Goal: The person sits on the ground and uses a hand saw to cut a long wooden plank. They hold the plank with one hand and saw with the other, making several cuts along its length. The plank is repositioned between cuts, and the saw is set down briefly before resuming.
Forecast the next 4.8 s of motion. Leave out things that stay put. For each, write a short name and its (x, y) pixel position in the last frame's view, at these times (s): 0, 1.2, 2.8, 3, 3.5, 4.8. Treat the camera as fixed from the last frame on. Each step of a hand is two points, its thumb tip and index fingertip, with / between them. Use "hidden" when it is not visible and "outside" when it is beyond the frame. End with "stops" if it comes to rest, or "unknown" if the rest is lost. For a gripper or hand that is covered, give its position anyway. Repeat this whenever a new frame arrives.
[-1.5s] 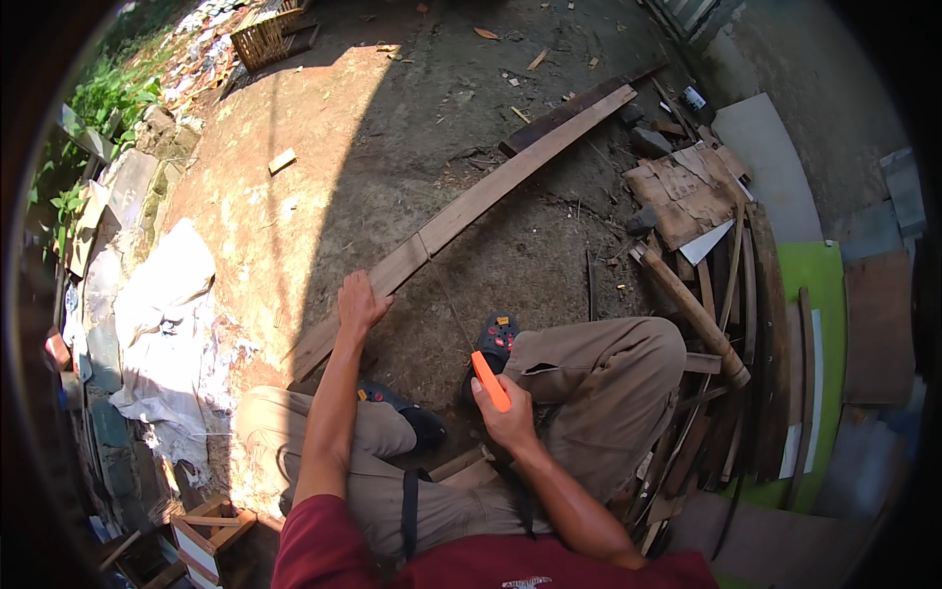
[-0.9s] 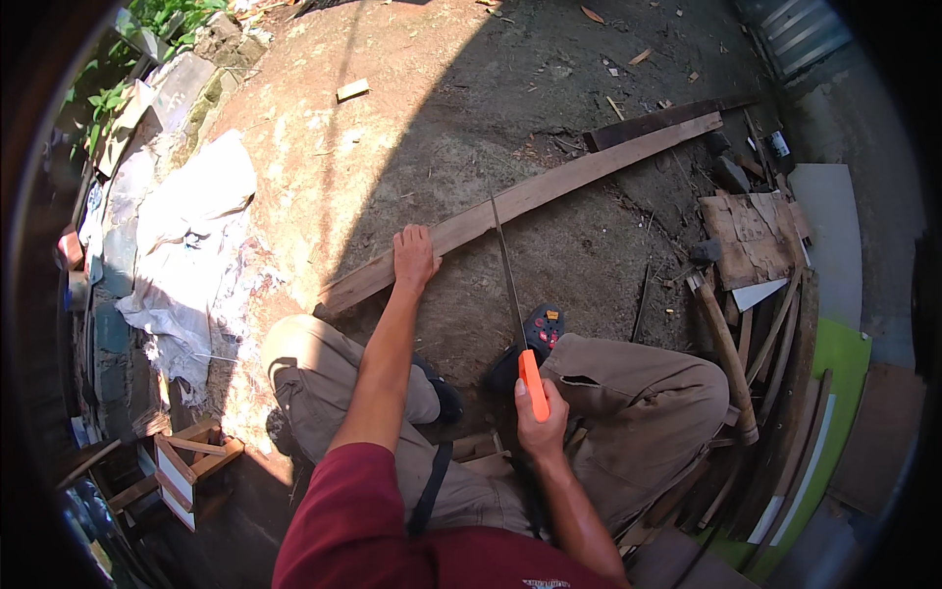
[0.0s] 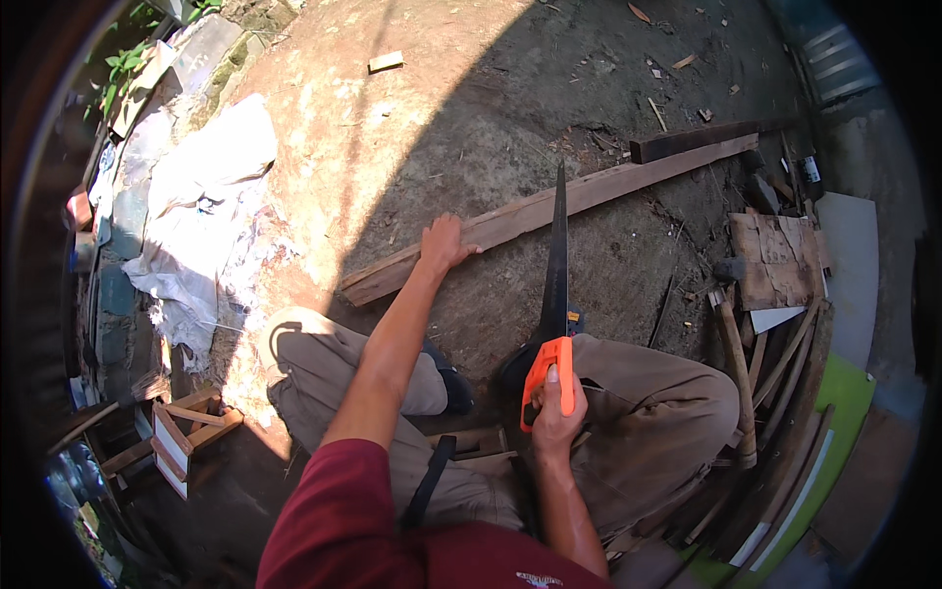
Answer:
hand saw with orange handle: (555, 299) (529, 305) (555, 291) (560, 279) (536, 258) (591, 259)
left hand: (478, 254)/(456, 228) (447, 262)/(444, 239) (495, 263)/(479, 246) (498, 259)/(483, 241) (497, 262)/(483, 245) (507, 253)/(478, 242)
right hand: (549, 371)/(542, 383) (522, 378)/(523, 394) (583, 335)/(591, 352) (593, 325)/(600, 344) (560, 303)/(572, 321) (626, 344)/(626, 369)

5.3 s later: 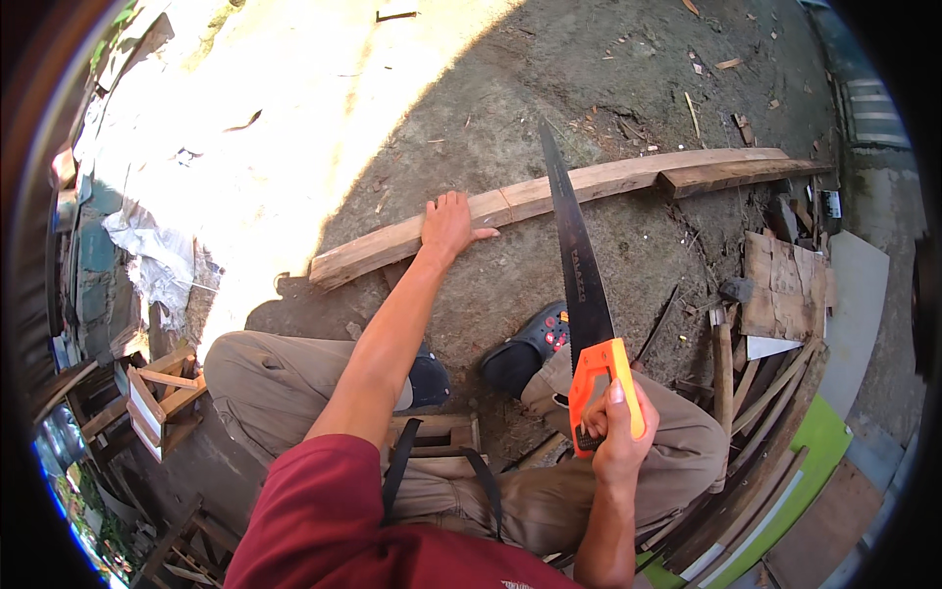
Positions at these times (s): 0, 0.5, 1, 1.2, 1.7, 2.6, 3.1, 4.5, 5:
hand saw with orange handle: (584, 292) (573, 297) (541, 301) (540, 298) (533, 297) (644, 304) (628, 322) (614, 333) (614, 333)
long light wooden plank: (540, 196) (529, 194) (555, 186) (560, 186) (531, 202) (562, 183) (558, 170) (599, 203) (561, 191)
shorter dark wooden board: (742, 174) (742, 174) (742, 174) (742, 174) (742, 174) (742, 174) (742, 174) (760, 215) (744, 201)
left hand: (497, 238)/(460, 203) (468, 240)/(436, 207) (456, 248)/(423, 217) (461, 243)/(429, 217) (453, 208)/(444, 223) (451, 210)/(435, 218) (456, 219)/(419, 195) (467, 262)/(448, 220) (474, 235)/(459, 193)
right hand: (616, 386)/(603, 407) (592, 390)/(586, 404) (558, 388)/(559, 402) (553, 387)/(555, 400) (532, 379)/(546, 381) (581, 339)/(606, 339) (579, 318)/(600, 314) (685, 217)/(667, 222) (677, 210)/(665, 215)

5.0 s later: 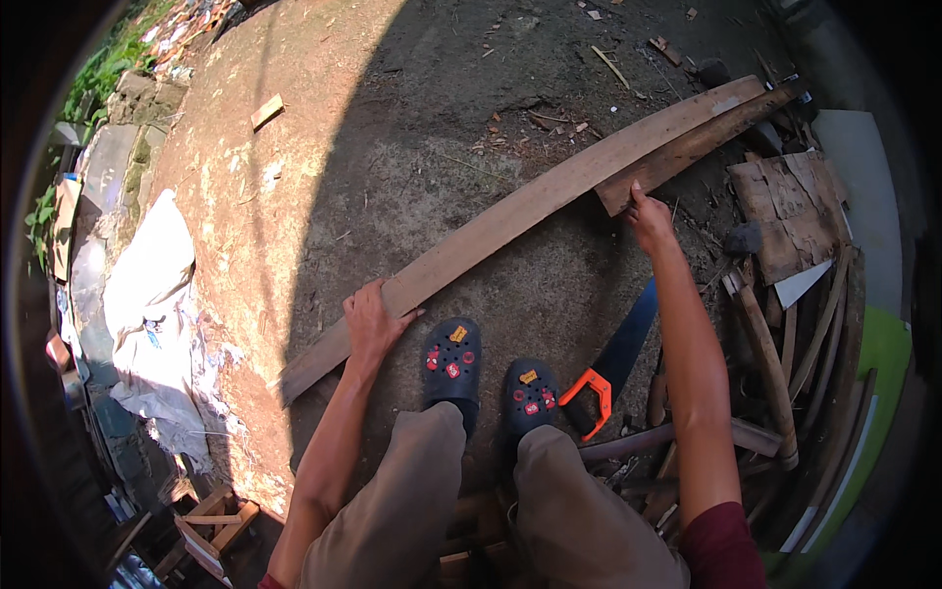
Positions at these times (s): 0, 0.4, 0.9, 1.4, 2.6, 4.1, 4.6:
long light wooden plank: (493, 228) (456, 257) (455, 261) (469, 221) (455, 237) (465, 231) (461, 227)
small reddish-brown wood block: (313, 383) (313, 383) (332, 396) (330, 374) (368, 342) (399, 320) (392, 313)
left hand: (420, 317)/(386, 282) (413, 323)/(376, 296) (360, 391)/(335, 401) (357, 371)/(329, 373) (393, 337)/(371, 336) (423, 304)/(395, 322) (414, 296)/(386, 300)
right hand: (634, 183)/(626, 194) (547, 258)/(564, 222) (484, 270)/(453, 229) (504, 225)/(474, 186) (473, 258)/(454, 208) (487, 248)/(467, 200) (484, 240)/(461, 192)

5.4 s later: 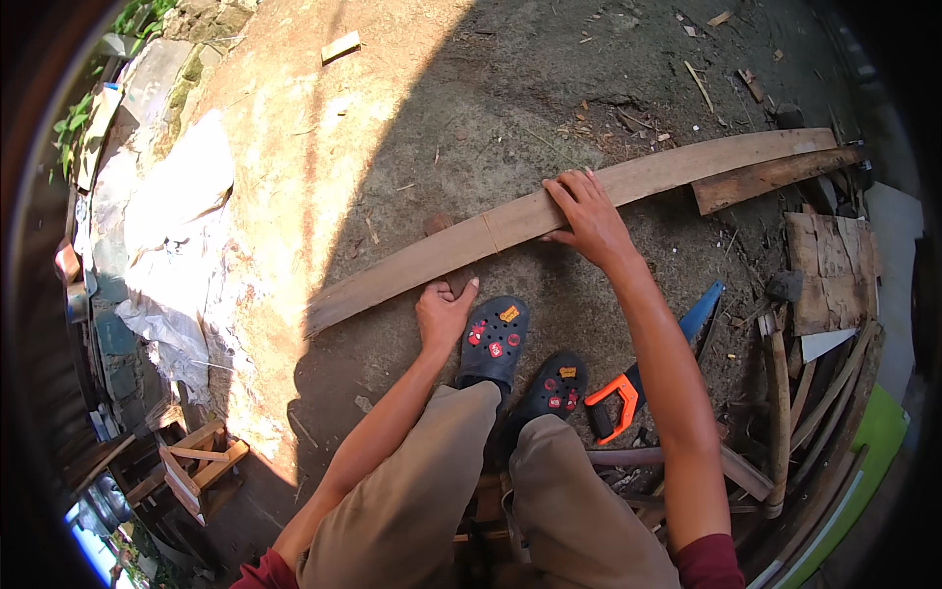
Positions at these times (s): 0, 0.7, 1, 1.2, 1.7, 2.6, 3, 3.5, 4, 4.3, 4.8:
hand saw with orange handle: (683, 331) (660, 364) (663, 361) (684, 378) (689, 304) (564, 342) (530, 297) (540, 300) (524, 294) (552, 318) (550, 343)
small reddish-brown wood block: (452, 277) (469, 284) (469, 284) hidden hidden hidden hidden hidden hidden hidden hidden
left hand: (479, 284)/(452, 291) (476, 253)/(465, 210) (478, 255)/(466, 211) (484, 245)/(469, 209) (475, 226)/(469, 222) (477, 212)/(472, 225) stops
right hand: (553, 236)/(550, 183) (583, 417)/(603, 409) (592, 414)/(613, 401) (665, 451)/(666, 434) (670, 407)/(661, 414) (573, 417)/(574, 416) (547, 376)/(548, 378) (558, 383)/(560, 387) (539, 391)/(550, 377) (566, 427)/(580, 417) (562, 412)/(569, 418)

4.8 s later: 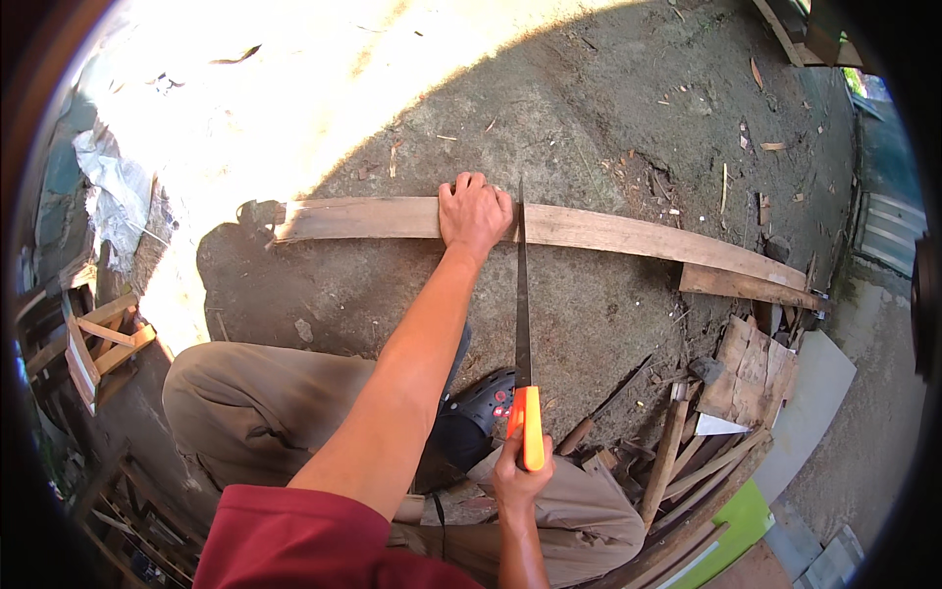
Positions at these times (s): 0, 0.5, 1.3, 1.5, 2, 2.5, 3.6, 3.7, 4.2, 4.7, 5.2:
hand saw with orange handle: (523, 339) (528, 242) (563, 280) (559, 306) (572, 303) (533, 295) (514, 303) (518, 273) (525, 240) (539, 239) (528, 309)
left hand: (497, 190)/(486, 198) (498, 191)/(487, 196) (493, 192)/(480, 199) (494, 191)/(480, 198) (498, 187)/(481, 198) (497, 187)/(483, 197) (490, 199)/(480, 174) (490, 201)/(480, 176) (497, 191)/(487, 167) (489, 195)/(482, 176) (485, 190)/(477, 171)
right hand: (517, 403)/(520, 410) (516, 341)/(520, 353) (532, 378)/(527, 381) (533, 405)/(532, 406) (539, 379)/(531, 387) (503, 380)/(504, 387) (499, 385)/(501, 379) (499, 361)/(498, 360) (510, 318)/(511, 325) (514, 318)/(516, 322) (505, 394)/(508, 393)

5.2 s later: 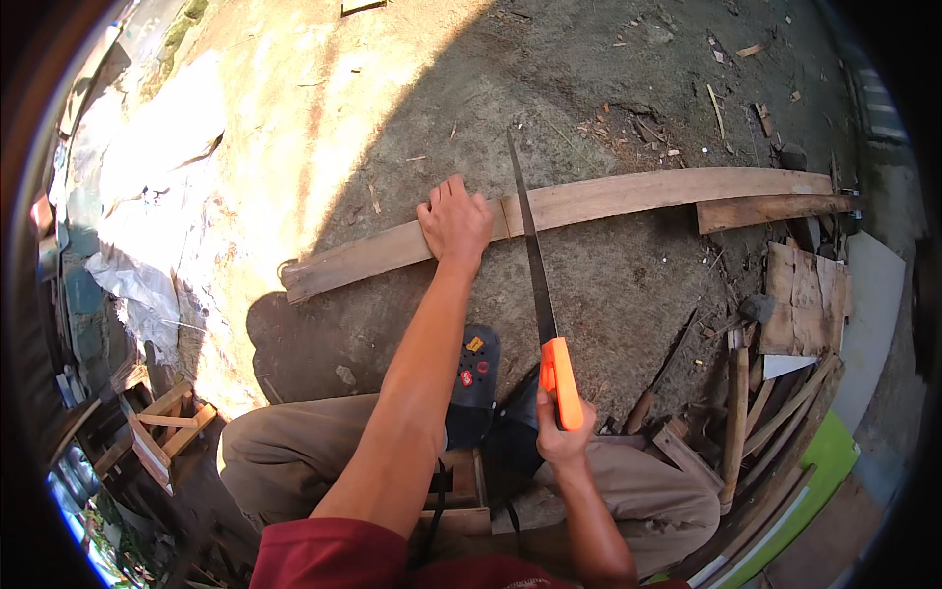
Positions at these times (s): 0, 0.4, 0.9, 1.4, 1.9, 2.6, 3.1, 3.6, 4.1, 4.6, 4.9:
hand saw with orange handle: (542, 302) (527, 298) (529, 254) (516, 249) (541, 360) (511, 260) (530, 344) (551, 361) (538, 268) (523, 232) (542, 279)
left hand: (471, 195)/(459, 179) (476, 194)/(463, 179) (484, 197)/(471, 187) (479, 196)/(468, 190) (475, 196)/(464, 182) (469, 198)/(462, 185) (470, 194)/(464, 194) (478, 200)/(471, 197) (489, 199)/(476, 189) (485, 198)/(468, 180) (485, 199)/(470, 177)
right hand: (538, 394)/(541, 393) (526, 382)/(529, 392) (537, 342)/(536, 348) (520, 334)/(523, 345) (538, 415)/(538, 414) (507, 343)/(513, 341) (530, 425)/(533, 422) (556, 449)/(553, 444) (550, 369)/(550, 377) (531, 313)/(534, 330) (552, 372)/(554, 378)

